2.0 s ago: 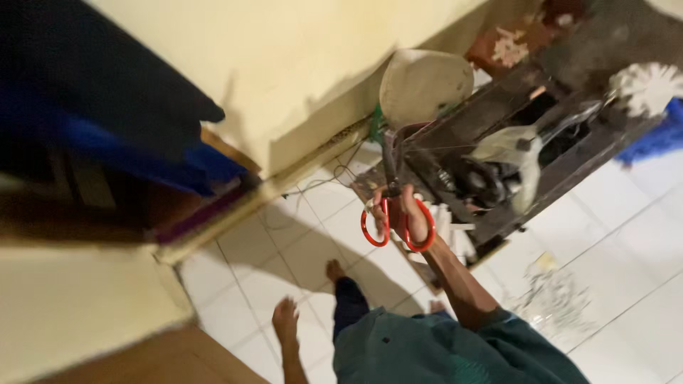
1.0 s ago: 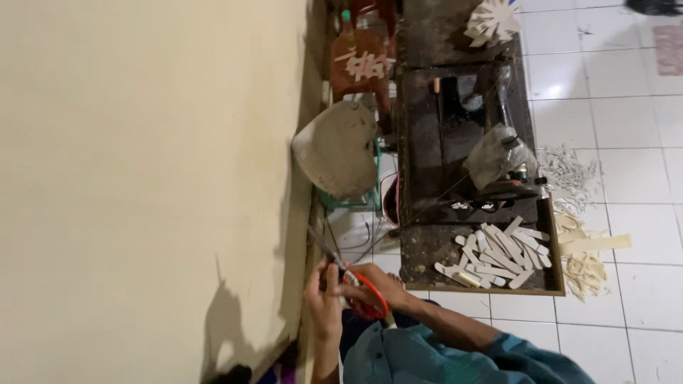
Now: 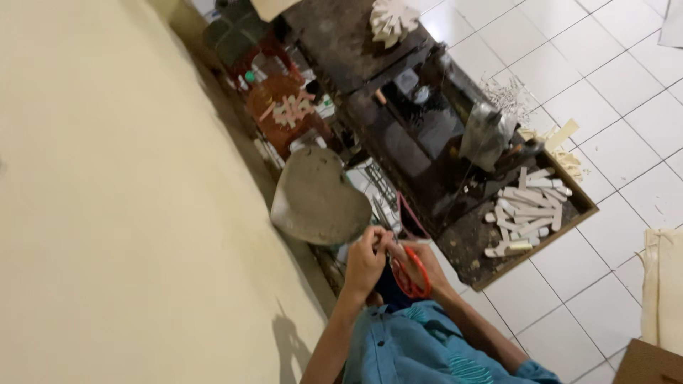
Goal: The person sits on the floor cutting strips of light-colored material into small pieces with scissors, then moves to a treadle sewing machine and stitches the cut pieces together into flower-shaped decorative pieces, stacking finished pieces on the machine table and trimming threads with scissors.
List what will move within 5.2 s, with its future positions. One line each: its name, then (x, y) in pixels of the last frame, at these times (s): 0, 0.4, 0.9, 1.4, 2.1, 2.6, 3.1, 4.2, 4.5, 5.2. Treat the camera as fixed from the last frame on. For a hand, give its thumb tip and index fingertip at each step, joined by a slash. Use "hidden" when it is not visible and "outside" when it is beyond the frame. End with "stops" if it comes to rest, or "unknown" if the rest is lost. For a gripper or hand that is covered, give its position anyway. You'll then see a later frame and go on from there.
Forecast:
red-handled scissors: (397, 252) (413, 142) (424, 124) (425, 126) (422, 128) (420, 133) (424, 124) (414, 123) stops
left hand: (389, 235)/(386, 235) (395, 145)/(393, 128) (406, 78)/(403, 66) (403, 85)/(399, 75) (395, 98)/(392, 85) (392, 115)/(392, 94) (397, 118)/(409, 93) (396, 114)/(408, 92) (396, 113)/(408, 91) (399, 108)/(410, 85)
right hand: (391, 244)/(395, 265) (402, 144)/(417, 129) (416, 124)/(435, 108) (413, 125)/(437, 111) (413, 131)/(439, 115) (415, 133)/(441, 131) (422, 127)/(445, 124) (412, 127)/(431, 122) (411, 128)/(422, 127) (457, 83)/(459, 98)

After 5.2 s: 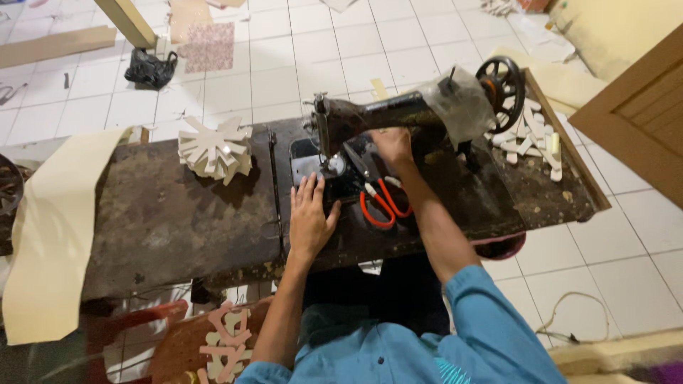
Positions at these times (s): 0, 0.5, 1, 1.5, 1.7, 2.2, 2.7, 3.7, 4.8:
red-handled scissors: (375, 189) (375, 189) (375, 189) (377, 207) (375, 205) (375, 208) (373, 209) (416, 205) (437, 219)
left hand: (341, 197)/(321, 169) (341, 197)/(321, 169) (352, 202)/(352, 190) (409, 126)/(409, 103) (423, 106)/(422, 83) (415, 76)/(407, 76) (418, 122)/(413, 117) (337, 217)/(335, 199) (330, 208)/(328, 195)
right hand: (356, 117)/(368, 125) (356, 108)/(360, 110) (355, 165)/(366, 139) (371, 212)/(371, 181) (368, 209)/(368, 179) (370, 205)/(370, 177) (367, 220)/(369, 180) (404, 211)/(400, 189) (351, 89)/(335, 75)

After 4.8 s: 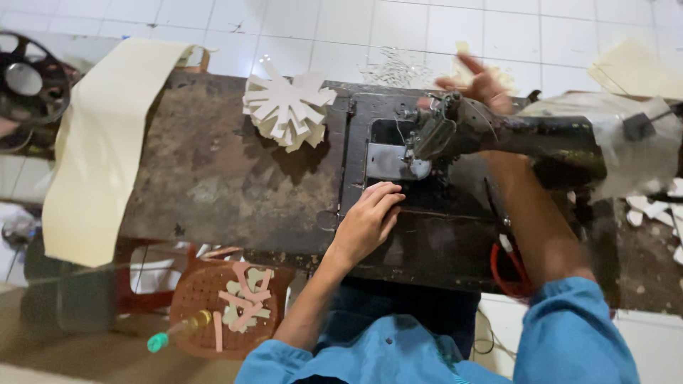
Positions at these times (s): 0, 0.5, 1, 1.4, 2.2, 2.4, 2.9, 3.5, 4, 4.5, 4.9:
stack of white flower-shaped cutouts: (287, 107) (287, 107) (293, 115) (279, 145) (259, 153) stops
single white branched cutout: hidden hidden hidden hidden (251, 138) (243, 135) (367, 190) (404, 215) stops
left hand: (398, 212)/(401, 199) (353, 159)/(355, 144) (318, 74)/(294, 91) (303, 110)/(280, 110) (240, 122)/(216, 119) (233, 113)/(220, 108) (366, 159)/(364, 153) (401, 194)/(403, 180) (400, 192)/(402, 181) (401, 191)/(405, 172) (400, 190)/(403, 170)
right hand: (479, 80)/(460, 52) (432, 148)/(423, 132) (434, 157)/(436, 143) (433, 160)/(434, 147) (430, 157)/(437, 149) (430, 157)/(437, 148) (430, 162)/(439, 153) (414, 188)/(423, 160) (414, 166)/(414, 139) (419, 166)/(429, 167) (426, 166)/(443, 174)

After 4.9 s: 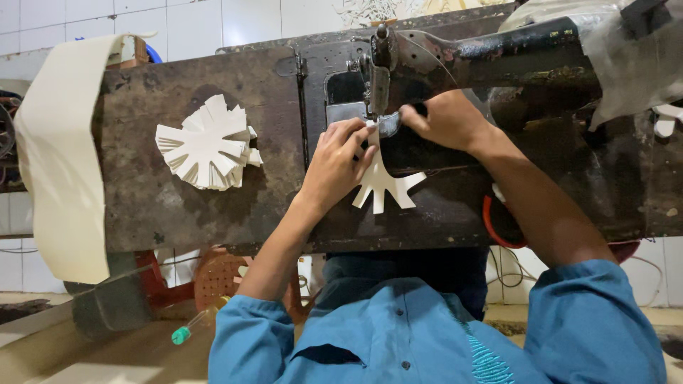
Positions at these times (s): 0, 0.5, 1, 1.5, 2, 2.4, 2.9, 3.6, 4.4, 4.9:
single white branched cutout: (379, 177) (381, 174) (387, 178) (388, 180) (386, 175) (382, 168) (378, 163) (376, 151) (368, 136) (363, 126)
left hand: (374, 151)/(371, 128) (375, 148)/(373, 127) (395, 167)/(374, 133) (395, 168)/(375, 132) (391, 165)/(376, 129) (387, 171)/(369, 142) (400, 174)/(369, 142) (398, 169)/(363, 136) (392, 160)/(354, 129) (389, 154)/(351, 121)
right hand: (406, 114)/(428, 119) (393, 67)/(390, 42) (392, 117)/(400, 114) (406, 114)/(400, 108) (403, 109)/(420, 113) (405, 106)/(433, 118) (409, 101)/(420, 95) (401, 76)/(404, 64) (398, 142)/(388, 131) (398, 140)/(385, 130)

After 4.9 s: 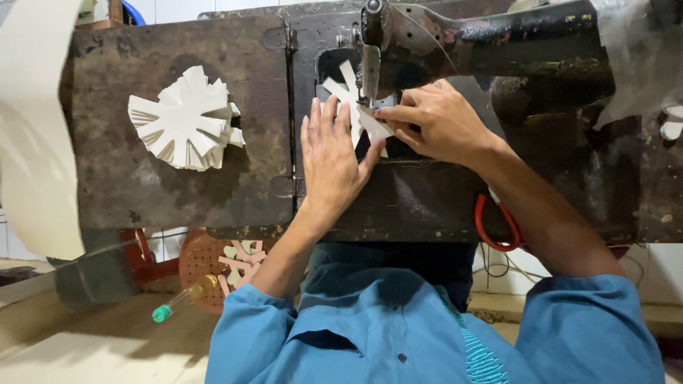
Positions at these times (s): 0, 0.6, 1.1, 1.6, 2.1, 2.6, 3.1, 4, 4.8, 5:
single white branched cutout: (355, 109) (353, 96) (354, 93) (352, 89) (350, 80) (348, 63) (350, 58) (357, 55) (355, 47) (341, 42)
left hand: (381, 140)/(342, 102) (361, 132)/(346, 92) (352, 120)/(351, 83) (367, 124)/(362, 77) (359, 113)/(367, 77) (359, 115)/(361, 82) (363, 115)/(361, 75) (352, 88)/(355, 50) (370, 55)/(366, 5) (352, 54)/(334, 17)
right hand: (391, 126)/(379, 115) (393, 124)/(381, 113) (396, 125)/(379, 114) (397, 124)/(380, 113) (392, 121)/(382, 113) (398, 122)/(386, 111) (400, 122)/(385, 109) (403, 93)/(408, 89) (408, 76)/(404, 59) (400, 77)/(397, 57)

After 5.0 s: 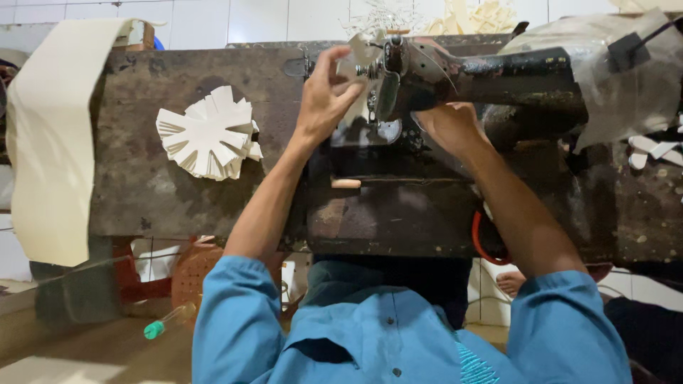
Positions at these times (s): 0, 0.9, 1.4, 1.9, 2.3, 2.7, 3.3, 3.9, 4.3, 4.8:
single white branched cutout: (353, 75) (337, 98) (340, 94) (340, 94) (340, 94) (343, 91) (343, 91) (341, 95) (337, 128) (351, 146)
left hand: (362, 85)/(348, 54) (338, 106)/(315, 75) (366, 134)/(364, 121) (367, 132)/(364, 119) (366, 132)/(365, 119) (366, 132)/(364, 119) (367, 132)/(367, 122) (364, 132)/(365, 118) (368, 142)/(358, 125) (359, 157)/(351, 134)
right hand: (403, 108)/(401, 91) (420, 105)/(416, 100) (414, 96)/(413, 77) (409, 113)/(416, 114) (411, 118)/(405, 111) (404, 107)/(404, 107) (408, 98)/(403, 103) (411, 100)/(414, 110) (411, 102)/(419, 119) (415, 109)/(417, 119)

